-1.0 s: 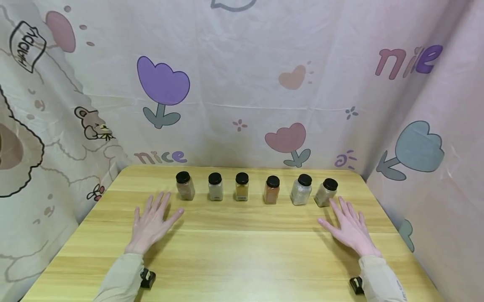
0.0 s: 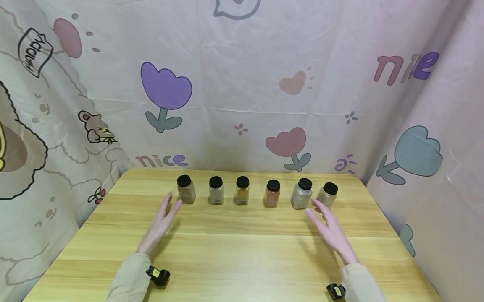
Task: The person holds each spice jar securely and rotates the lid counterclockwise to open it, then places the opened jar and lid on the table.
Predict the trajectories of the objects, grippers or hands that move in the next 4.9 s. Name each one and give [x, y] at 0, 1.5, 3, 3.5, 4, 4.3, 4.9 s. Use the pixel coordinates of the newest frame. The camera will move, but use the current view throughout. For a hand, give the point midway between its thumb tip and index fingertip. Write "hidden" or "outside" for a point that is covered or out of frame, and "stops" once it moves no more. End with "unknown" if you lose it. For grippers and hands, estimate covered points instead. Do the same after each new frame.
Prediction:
glass jar of brown spice: [187, 192] [186, 193] [204, 209] [221, 215] [239, 222] [245, 225] [249, 230]
black jar lid with white lining: [184, 180] [183, 181] [203, 198] [219, 203] [238, 210] [245, 214] [249, 218]
left hand: [166, 198] [177, 189] [198, 208] [214, 214] [234, 221] [242, 225] [247, 230]
right hand: [307, 206] [267, 213] [263, 217] [258, 218] [251, 218] [247, 217] [242, 218]

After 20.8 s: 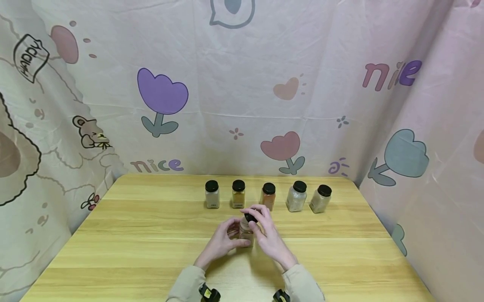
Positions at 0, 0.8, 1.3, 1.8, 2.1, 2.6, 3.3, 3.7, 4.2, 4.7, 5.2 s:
glass jar of brown spice: [247, 232] [245, 232] [241, 230] [230, 226] [219, 222] [203, 216] [191, 206] [187, 200] [184, 195] stops
black jar lid with white lining: [251, 216] [254, 214] [251, 216] [243, 218] [235, 225] [225, 227] [212, 226] [203, 225] [196, 225] [190, 223] [184, 220]
left hand: [244, 235] [243, 235] [238, 233] [226, 227] [214, 223] [198, 217] [185, 205] [181, 199] [177, 194] [168, 196] [159, 198]
right hand: [240, 218] [244, 215] [244, 220] [238, 224] [230, 229] [218, 229] [205, 227] [195, 226] [187, 226] [182, 223] [177, 221]

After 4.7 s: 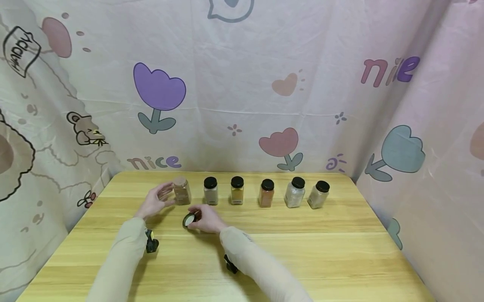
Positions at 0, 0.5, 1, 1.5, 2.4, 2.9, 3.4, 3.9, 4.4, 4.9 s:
left hand: [166, 193] [157, 196] [155, 197] [144, 196] [168, 192] [192, 194] [199, 192] [202, 191] stops
right hand: [181, 221] [175, 219] [173, 217] [182, 215] [219, 212] [239, 214] [246, 213] stops

